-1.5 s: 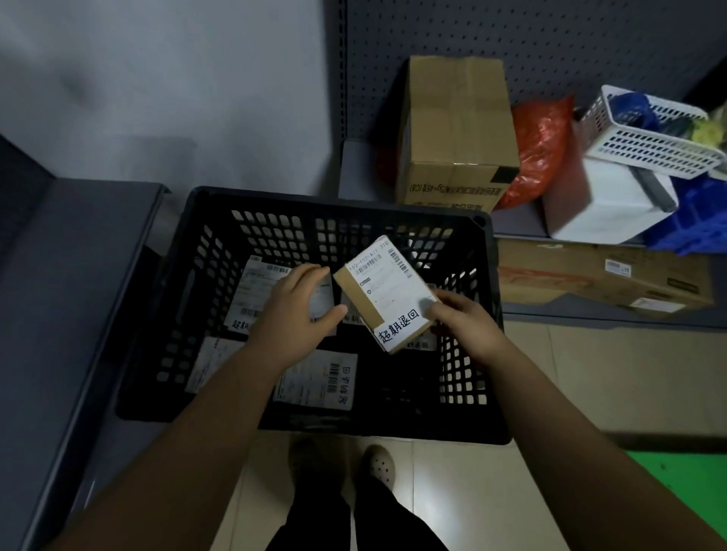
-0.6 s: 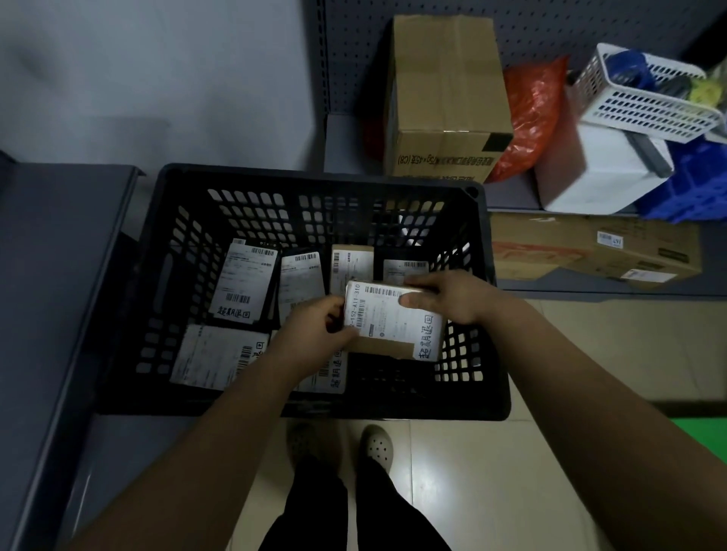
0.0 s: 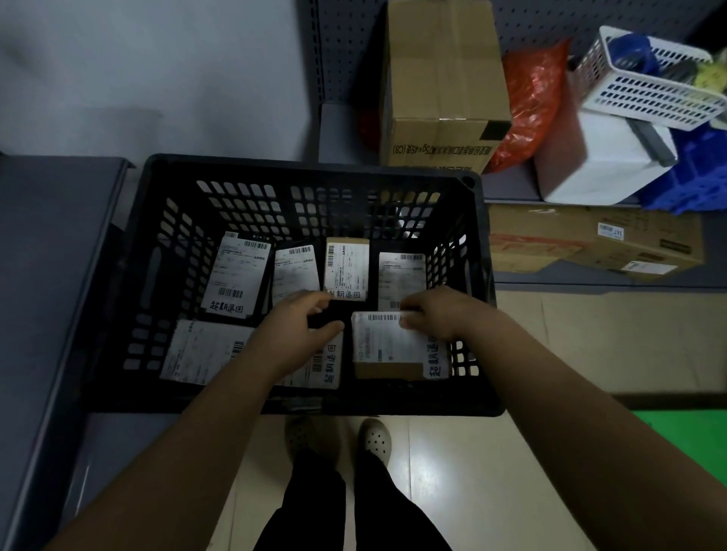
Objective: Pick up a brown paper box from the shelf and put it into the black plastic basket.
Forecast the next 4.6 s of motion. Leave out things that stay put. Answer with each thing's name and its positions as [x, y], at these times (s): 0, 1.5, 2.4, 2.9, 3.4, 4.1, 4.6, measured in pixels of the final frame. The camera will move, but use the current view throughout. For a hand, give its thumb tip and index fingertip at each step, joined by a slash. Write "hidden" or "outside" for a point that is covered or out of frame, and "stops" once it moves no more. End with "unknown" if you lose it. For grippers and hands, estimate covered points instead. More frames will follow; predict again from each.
brown paper box with white label: [399, 345] [388, 360] [396, 329] [322, 260] [229, 251] [213, 251] [198, 255]
left hand: [340, 319]/[332, 293] [345, 332]/[339, 310] [343, 329]/[334, 294] [304, 289]/[297, 269] [209, 280]/[208, 253] [199, 277]/[197, 252] [201, 278]/[196, 253]
right hand: [399, 318]/[399, 309] [397, 356]/[385, 334] [408, 317]/[396, 289] [335, 262]/[344, 262] [245, 275]/[255, 260] [230, 287]/[249, 242] [255, 286]/[272, 246]

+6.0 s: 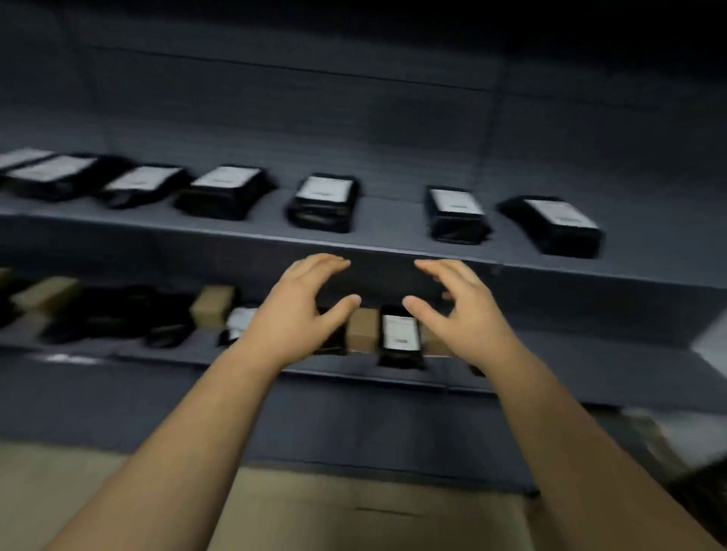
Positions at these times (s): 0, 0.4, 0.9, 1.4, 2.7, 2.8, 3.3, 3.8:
left hand: [359, 297]/[350, 266] outside outside outside outside outside outside outside
right hand: [407, 298]/[411, 262] [33, 330]/[46, 292] outside outside outside outside outside outside

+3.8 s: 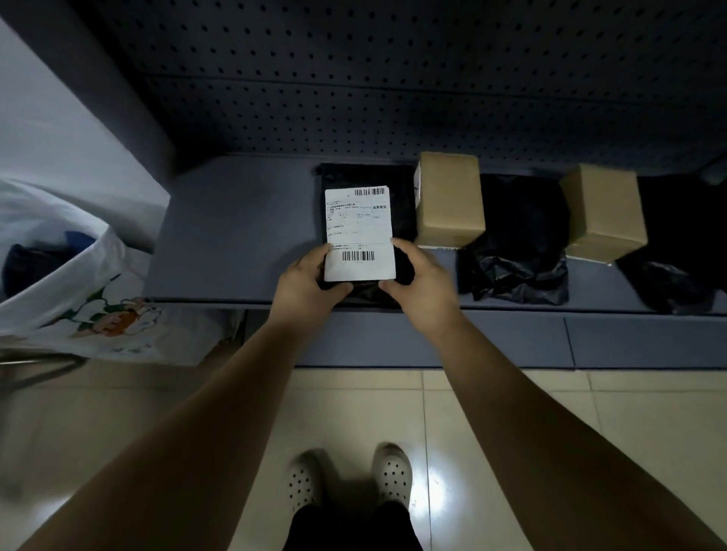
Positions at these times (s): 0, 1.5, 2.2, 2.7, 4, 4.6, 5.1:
small brown paper box with large shipping label: [450, 200] [450, 200] [444, 198] [441, 211] [428, 215] [427, 209] [433, 212]
black plastic parcel with white label: [361, 234] [334, 224] stops
left hand: [347, 286]/[341, 246] [328, 246]/[314, 221] [427, 239]/[412, 220] [423, 240]/[428, 209] [407, 235]/[400, 210] [417, 221]/[413, 194] [411, 233]/[408, 212]
right hand: [384, 284]/[394, 240] [399, 254]/[405, 234] [464, 238]/[467, 210] [468, 220]/[466, 218] [445, 245]/[454, 223] [436, 254]/[452, 226] [477, 227]/[475, 220]

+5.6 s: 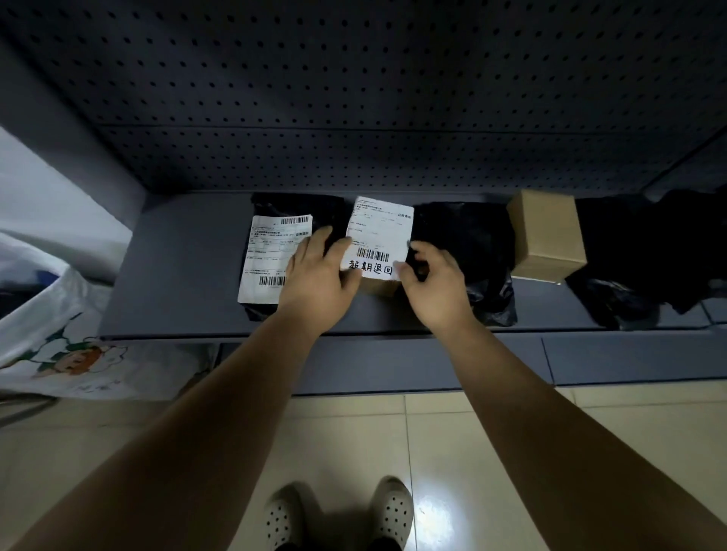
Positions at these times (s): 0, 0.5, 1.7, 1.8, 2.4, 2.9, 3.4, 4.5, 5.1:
small brown paper box with large shipping label: [378, 242] [379, 250] [446, 247] [463, 275] hidden hidden hidden hidden hidden
left hand: [355, 266]/[347, 240] [356, 287]/[349, 253] [334, 349]/[314, 286] [338, 375]/[322, 300] unknown
right hand: [400, 265]/[411, 242] [398, 287]/[409, 255] [458, 342]/[446, 301] [481, 387]/[462, 332] unknown

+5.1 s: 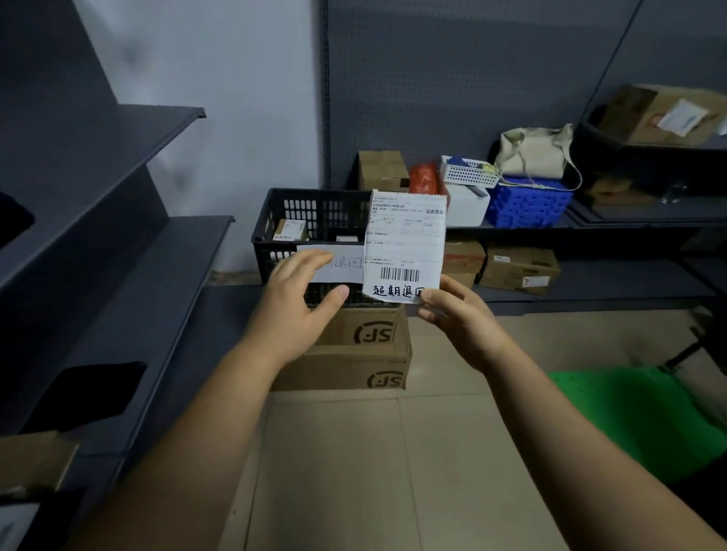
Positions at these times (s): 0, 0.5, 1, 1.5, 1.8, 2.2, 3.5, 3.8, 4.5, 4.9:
small brown paper box with large shipping label: [404, 247] [396, 178] [345, 172] [326, 187] [321, 198] [324, 222] [320, 239] [319, 235] [321, 181] hidden
left hand: [343, 285]/[333, 253] [355, 205]/[348, 189] [315, 186]/[311, 174] [302, 191]/[298, 183] [303, 197]/[298, 191] [306, 213]/[301, 209] [305, 226]/[301, 222] [305, 224]/[301, 220] [307, 163]/[300, 157] [260, 166]/[234, 162]
right hand: [418, 297]/[409, 277] [405, 206]/[398, 205] [356, 191]/[350, 192] [333, 200]/[331, 203] [328, 205]/[328, 211] [330, 226]/[333, 231] [322, 244]/[329, 232] [322, 239]/[330, 228] [322, 166]/[321, 156] [277, 155]/[261, 148]

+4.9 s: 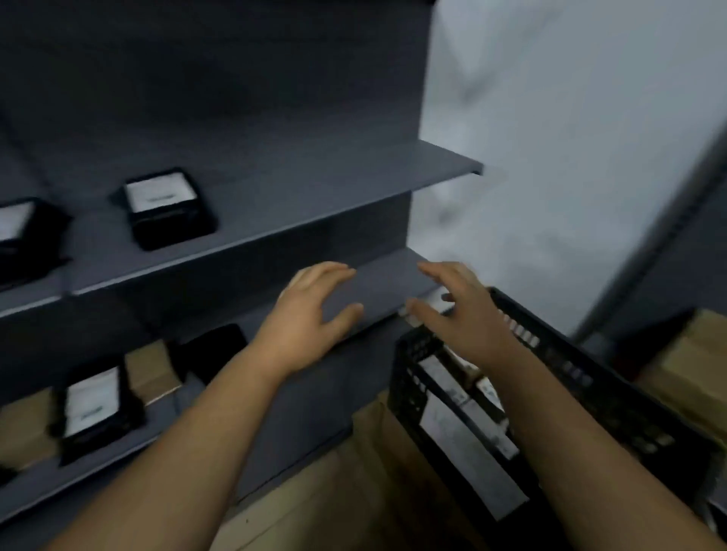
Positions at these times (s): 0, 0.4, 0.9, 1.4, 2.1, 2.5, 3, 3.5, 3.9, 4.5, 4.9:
left hand: [361, 305]/[354, 273] outside unknown
right hand: [408, 299]/[415, 268] outside unknown

